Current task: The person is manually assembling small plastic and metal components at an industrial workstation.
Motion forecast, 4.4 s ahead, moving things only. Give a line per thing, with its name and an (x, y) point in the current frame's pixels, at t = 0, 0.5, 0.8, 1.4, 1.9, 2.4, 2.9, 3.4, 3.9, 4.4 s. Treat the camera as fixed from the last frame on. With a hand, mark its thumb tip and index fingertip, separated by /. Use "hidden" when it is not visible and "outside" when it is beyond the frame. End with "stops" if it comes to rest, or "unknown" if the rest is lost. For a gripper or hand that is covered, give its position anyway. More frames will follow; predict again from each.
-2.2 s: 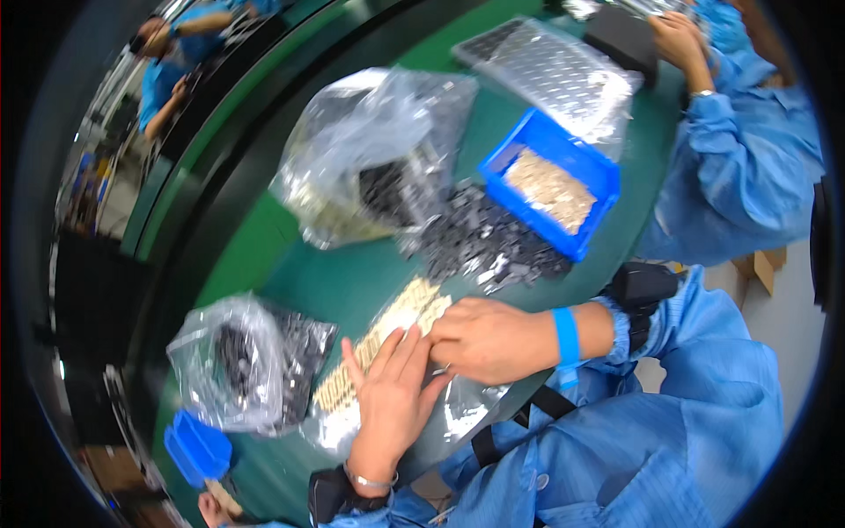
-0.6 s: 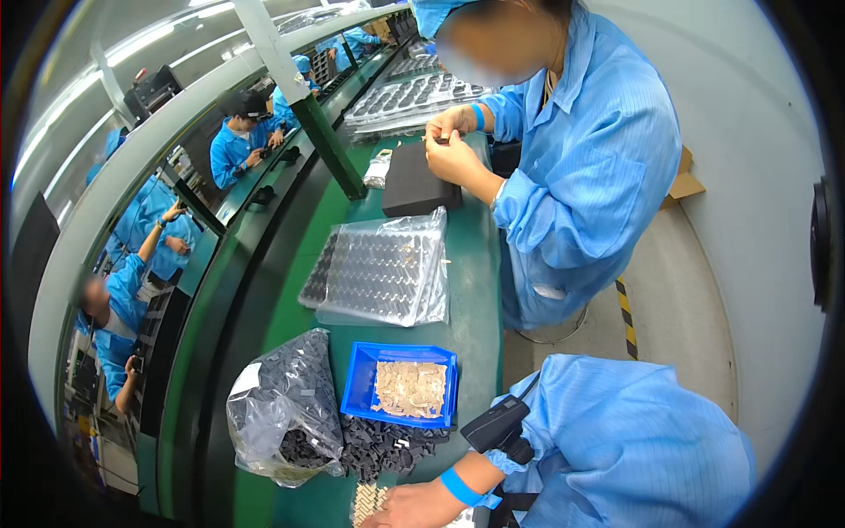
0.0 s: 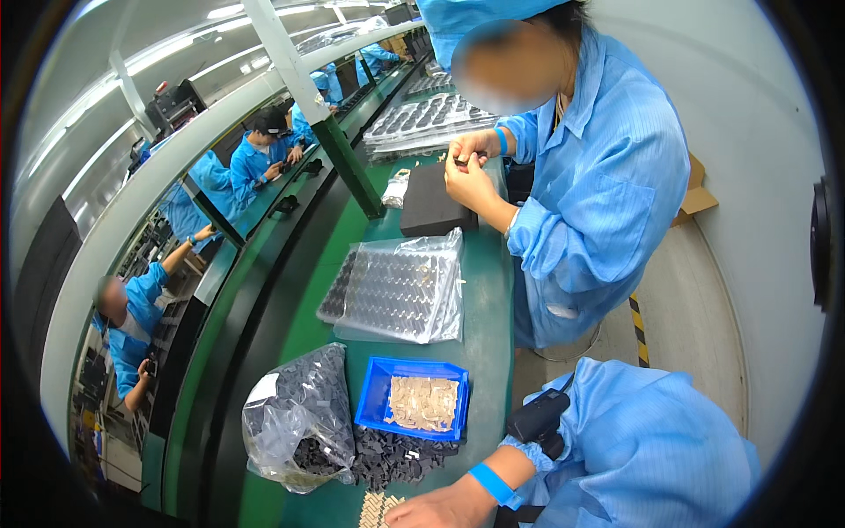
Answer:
small black adhesive strip with tan backing: hidden hidden hidden hidden hidden (435, 522) (420, 513) (420, 523) (405, 527) (410, 526)
left hand: (408, 527)/(380, 511) (415, 514)/(394, 506) outside outside/(453, 522) (446, 526)/(444, 520) (432, 527)/(448, 522) (421, 522)/(443, 512) (429, 526)/(421, 515) outside outside/(413, 527)
right hand: outside outside outside (444, 527)/(434, 525) (441, 524)/(436, 519) (417, 391)/(414, 385) (434, 514)/(418, 505) (429, 520)/(422, 516) outside/(410, 526) outside/(412, 525)

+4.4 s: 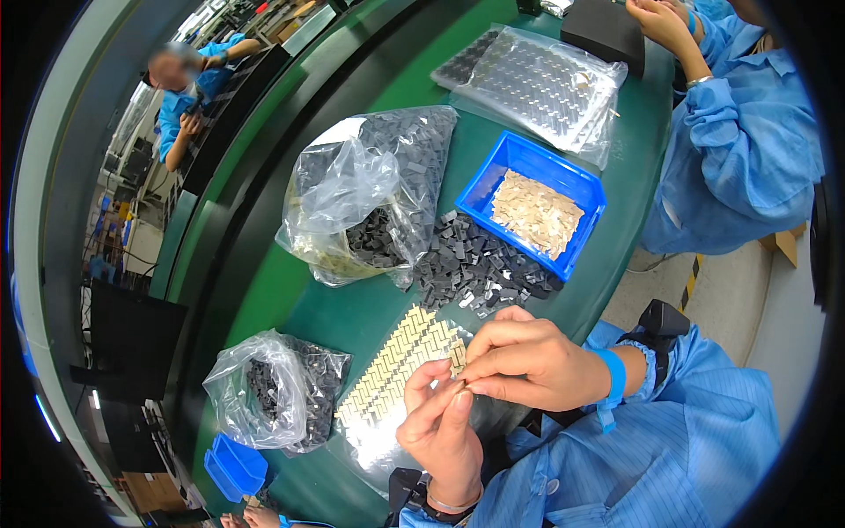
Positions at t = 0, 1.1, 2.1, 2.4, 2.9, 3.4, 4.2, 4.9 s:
small black adhesive strip with tan backing: (462, 380) hidden (543, 306) (518, 345) (472, 406) (451, 378) (444, 384) (448, 399)
left hand: (470, 395)/(462, 382) (463, 408)/(481, 413) (481, 325)/(478, 310) (485, 318)/(481, 306) (457, 414)/(455, 378) (459, 428)/(464, 408) (466, 427)/(449, 407) (466, 418)/(441, 400)
right hand: (477, 394)/(467, 381) (516, 324)/(509, 317) (549, 311)/(548, 300) unknown

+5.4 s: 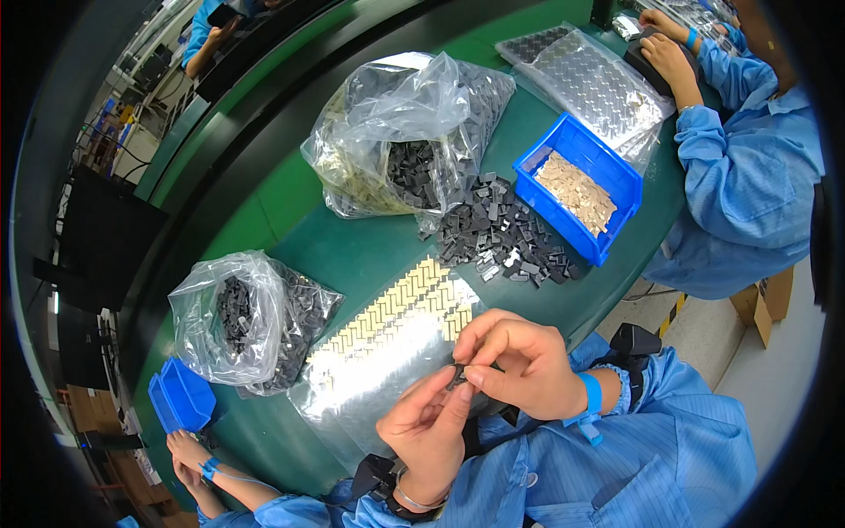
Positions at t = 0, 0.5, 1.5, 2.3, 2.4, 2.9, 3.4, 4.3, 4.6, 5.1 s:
small black plastic piece: (457, 378) (457, 378) (453, 373) (445, 393) (445, 396) (447, 391) (449, 386) (427, 383) (168, 354) hidden
left hand: (465, 390)/(445, 367) (466, 392)/(446, 370) (443, 386)/(441, 368) (448, 402)/(422, 369) (452, 405)/(426, 366) (459, 401)/(451, 365) (431, 397)/(442, 373) (410, 394)/(411, 381) (178, 375)/(160, 359) (405, 359)/(382, 316)
right hand: (470, 378)/(474, 372) (465, 381)/(479, 373) (461, 380)/(470, 375) (463, 393)/(459, 385) (462, 400)/(460, 391) (458, 401)/(479, 388) (454, 399)/(467, 377) (446, 374)/(444, 367) (469, 343)/(466, 334) (464, 347)/(455, 326)

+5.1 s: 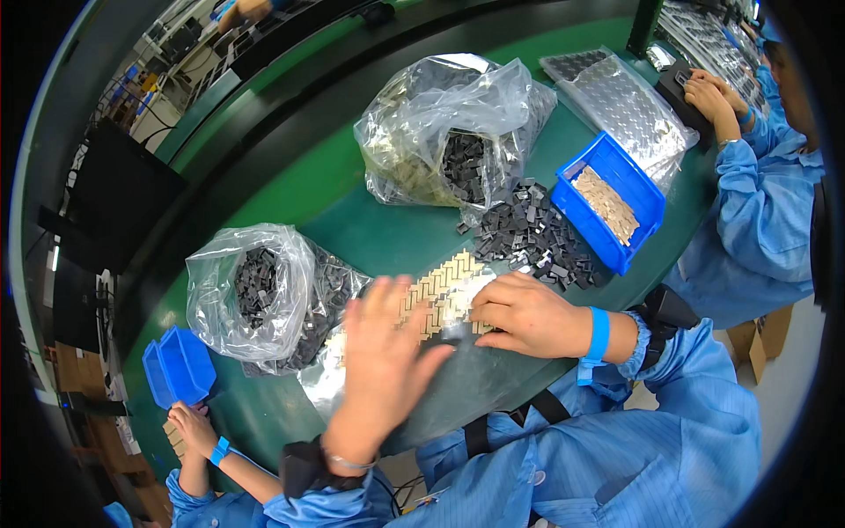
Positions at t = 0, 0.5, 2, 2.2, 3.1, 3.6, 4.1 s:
left hand: (429, 351)/(413, 305) (467, 347)/(459, 296) (464, 379)/(475, 360) (464, 378)/(476, 364) (518, 364)/(524, 362) (488, 386)/(493, 375) (465, 391)/(477, 381)

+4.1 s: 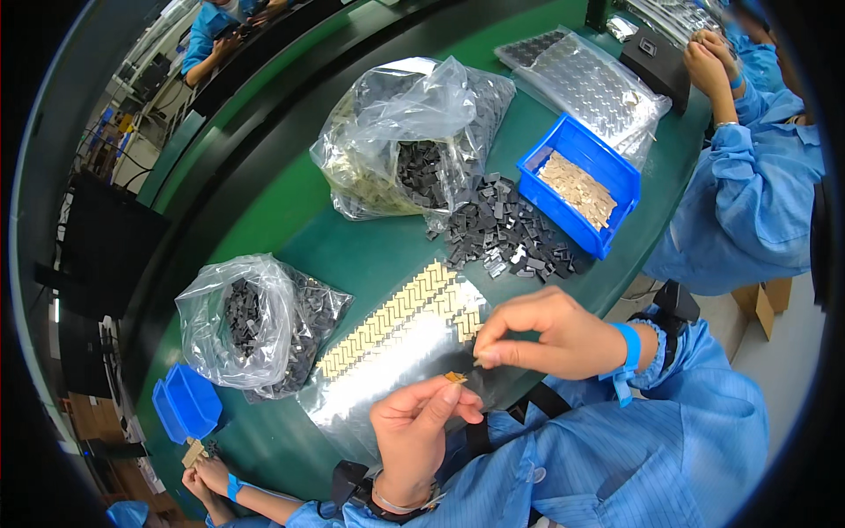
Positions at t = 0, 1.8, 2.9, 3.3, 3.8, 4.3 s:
small black adhesive strip with tan backing: (456, 378) (448, 384) (462, 394) (467, 397) (508, 283) (512, 276)
left hand: (453, 393)/(464, 381) (443, 389)/(442, 375) (448, 422)/(463, 428) (454, 415)/(464, 416) (444, 284)/(433, 260) (453, 267)/(451, 244)
right hand: (489, 361)/(485, 355) (461, 387)/(449, 377) (492, 392)/(486, 381) (475, 398)/(475, 392) (525, 286)/(525, 278) (527, 281)/(528, 275)

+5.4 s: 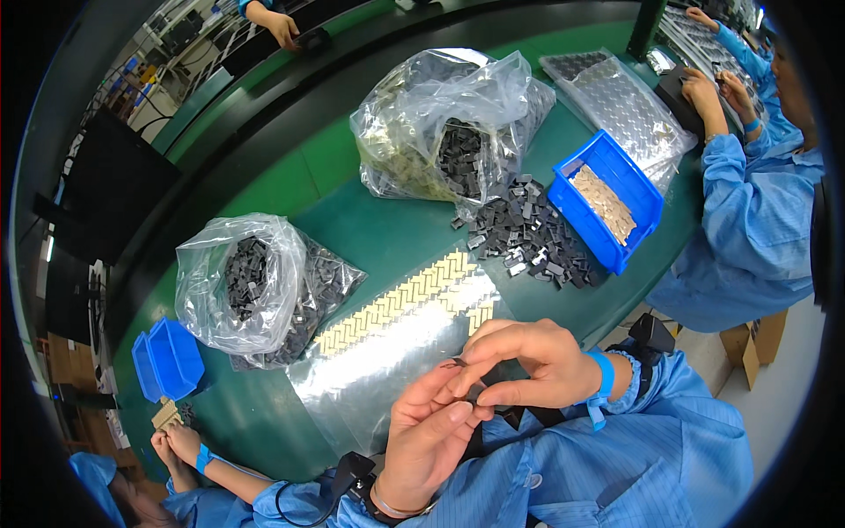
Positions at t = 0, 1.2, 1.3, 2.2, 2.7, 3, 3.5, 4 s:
small black adhesive strip with tan backing: (457, 362) (438, 365) (438, 364) (440, 365) hidden hidden hidden hidden
small black plastic piece: (474, 393) (438, 378) (438, 376) (440, 377) (440, 376) (440, 375) (430, 386) (439, 395)
left hand: (459, 409)/(453, 355) (447, 391)/(431, 366) (449, 391)/(432, 365) (449, 393)/(429, 366) (450, 394)/(431, 369) (445, 394)/(427, 367) (433, 397)/(410, 366) (448, 406)/(412, 354)
right hand: (479, 407)/(462, 359) (456, 379)/(454, 371) (455, 376)/(456, 371) (452, 380)/(459, 372) (450, 383)/(459, 376) unknown

